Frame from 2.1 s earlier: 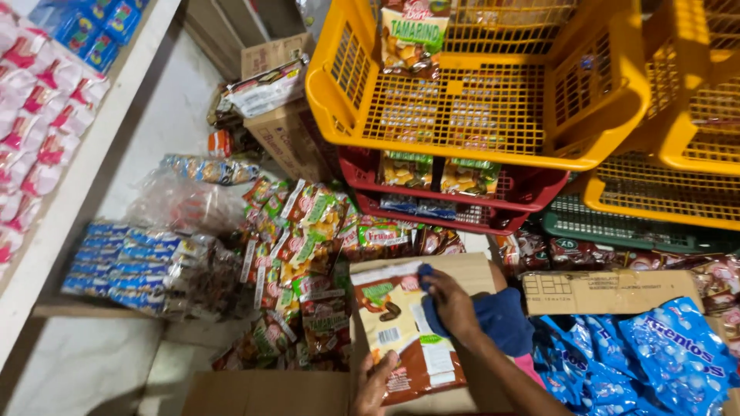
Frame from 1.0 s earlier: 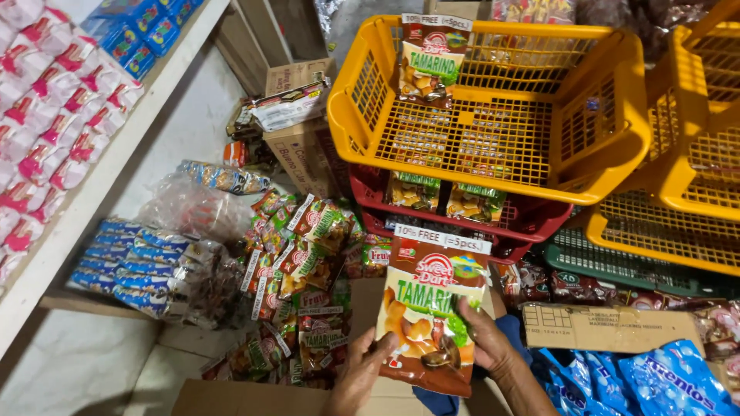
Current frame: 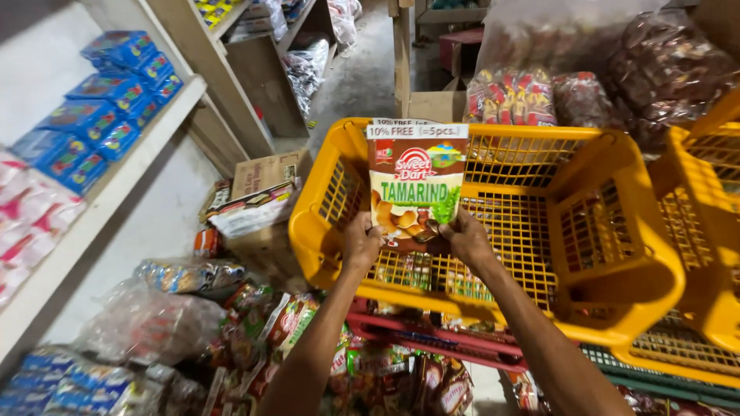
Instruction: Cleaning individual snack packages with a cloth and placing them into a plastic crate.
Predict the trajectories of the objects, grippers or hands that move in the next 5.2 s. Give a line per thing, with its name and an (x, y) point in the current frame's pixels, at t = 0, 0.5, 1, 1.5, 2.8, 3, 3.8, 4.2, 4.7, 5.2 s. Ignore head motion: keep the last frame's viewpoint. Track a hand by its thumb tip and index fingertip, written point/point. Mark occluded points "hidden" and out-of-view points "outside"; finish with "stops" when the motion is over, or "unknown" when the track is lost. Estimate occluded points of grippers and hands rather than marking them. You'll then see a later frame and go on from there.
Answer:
left hand: (381, 228)/(380, 220) (376, 211)/(375, 206) (379, 218)/(372, 210) (378, 224)/(374, 218) (376, 222)/(374, 213) (377, 222)/(372, 217) (398, 202)/(376, 184) (398, 195)/(387, 183) (393, 187)/(389, 178) (397, 191)/(381, 180)
right hand: (439, 227)/(435, 214) (428, 213)/(426, 199) (430, 208)/(428, 197) (431, 208)/(430, 200) (428, 209)/(426, 203) (432, 216)/(433, 211) (428, 198)/(435, 184) (434, 202)/(447, 176) (438, 203)/(449, 181) (440, 206)/(448, 187)

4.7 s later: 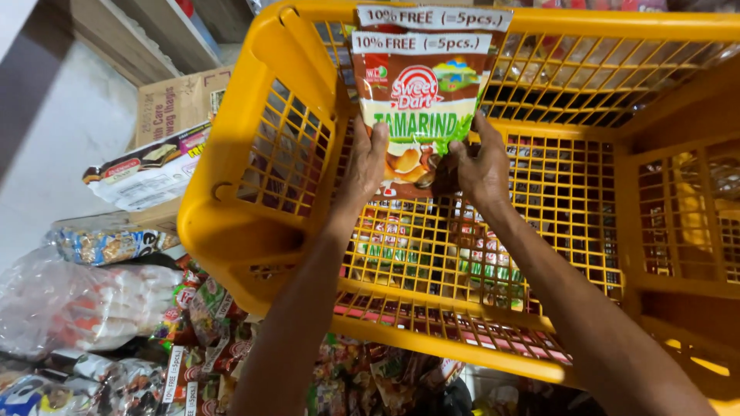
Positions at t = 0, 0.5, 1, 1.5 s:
tamarind candy packet: (416, 116) (418, 128) (419, 143) (427, 124)
left hand: (382, 123)/(377, 105) (389, 128)/(364, 106) (388, 159)/(383, 154) (380, 153)/(371, 134)
right hand: (451, 148)/(473, 111) (455, 153)/(470, 121) (451, 171)/(465, 161) (459, 156)/(465, 148)

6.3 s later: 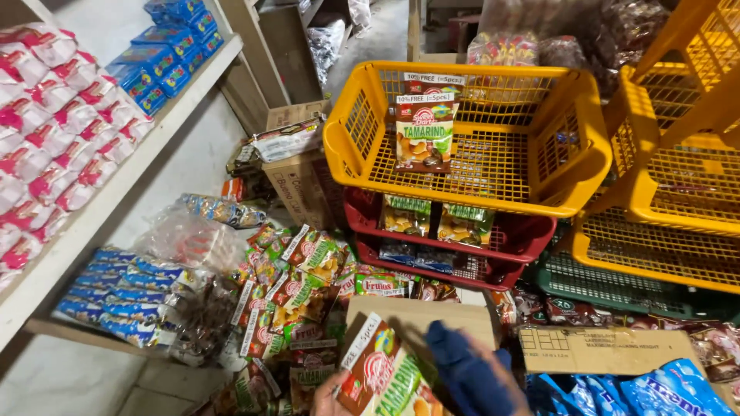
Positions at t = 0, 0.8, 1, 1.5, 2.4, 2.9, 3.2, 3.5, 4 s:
tamarind candy packet: (387, 376) (396, 347) (389, 351) (399, 355) (403, 362) (398, 374) (402, 360) (390, 357) (382, 339)
dark blue cloth: hidden (453, 384) (455, 372) (455, 364) (477, 384) (479, 370) (474, 382) (484, 374) (480, 376)
left hand: (348, 374)/(366, 362) (347, 340)/(370, 333) (346, 345)/(370, 340) (346, 347)/(376, 338) (344, 348)/(377, 337) (357, 358)/(377, 349) (384, 384)/(401, 377) (371, 371)/(396, 358) (374, 366)/(399, 357)

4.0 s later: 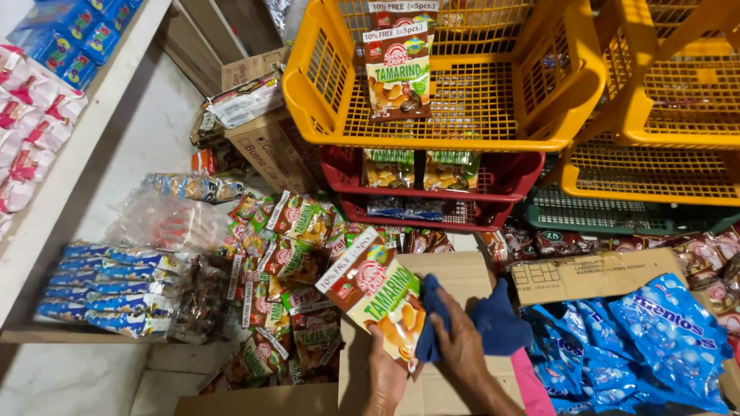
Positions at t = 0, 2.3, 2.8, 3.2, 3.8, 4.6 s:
tamarind candy packet: (377, 298) (399, 330) (404, 345) (401, 344) (405, 329) (403, 326)
dark blue cloth: (480, 324) (461, 332) (474, 314) (467, 321) (467, 340) (454, 343)
left hand: (372, 326)/(397, 312) (370, 409)/(390, 399) (381, 339)/(373, 339) (379, 338)/(376, 338) (372, 339)/(383, 342) (356, 334)/(390, 341)
right hand: (431, 321)/(439, 295) (387, 363)/(384, 330) (399, 292)/(413, 283) (405, 314)/(407, 313) (405, 365)/(415, 330) (377, 382)/(370, 350)

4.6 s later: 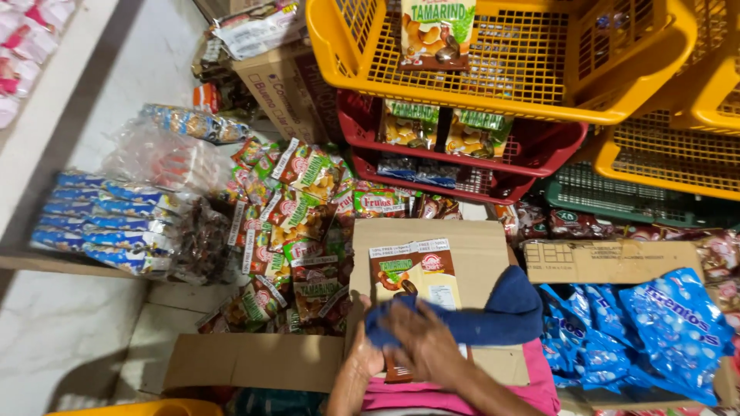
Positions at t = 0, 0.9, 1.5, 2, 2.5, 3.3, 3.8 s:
tamarind candy packet: (416, 295) (410, 303) (404, 282) (411, 282) (410, 282) (412, 278) (406, 293)
dark blue cloth: (474, 320) (485, 300) (471, 331) (480, 332) (486, 334) (486, 336) (488, 322)
left hand: (368, 298)/(401, 308) (385, 295)/(396, 302) (371, 282)/(393, 295) (403, 302)/(418, 304) (399, 302)/(419, 302) (407, 311)/(418, 310) (398, 318)/(403, 314)
right hand: (388, 349)/(385, 317) (418, 310)/(423, 278) (400, 382)/(391, 348) (432, 381)/(432, 349) (458, 366)/(460, 339) (438, 374)/(438, 344) (437, 348)/(440, 309)

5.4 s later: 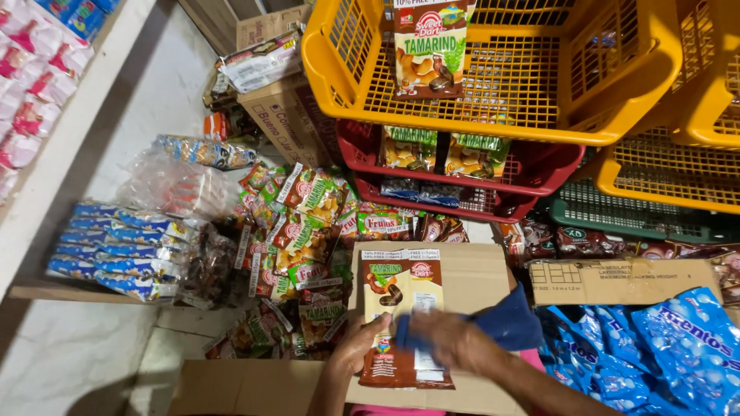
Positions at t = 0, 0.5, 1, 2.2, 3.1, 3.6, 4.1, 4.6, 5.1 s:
tamarind candy packet: (402, 312) (396, 314) (379, 301) (384, 291) (382, 293) (337, 280) (428, 84) (426, 49) (426, 51)
dark blue cloth: (486, 327) (485, 333) (489, 332) (505, 337) (466, 343) (460, 337) hidden hidden hidden
left hand: (387, 317)/(374, 320) (393, 324)/(388, 323) (382, 314)/(379, 301) (361, 305)/(388, 289) (346, 301)/(392, 292) (294, 283)/(326, 262) (398, 76)/(410, 81) (402, 49)/(395, 56) (397, 40)/(398, 42)
right hand: (431, 348)/(414, 323) (420, 354)/(423, 323) (425, 341)/(431, 310) (427, 368)/(420, 353) (392, 396)/(360, 376) (421, 344)/(419, 311) (458, 80)/(485, 74) (447, 46)/(450, 43) (442, 41)/(454, 22)

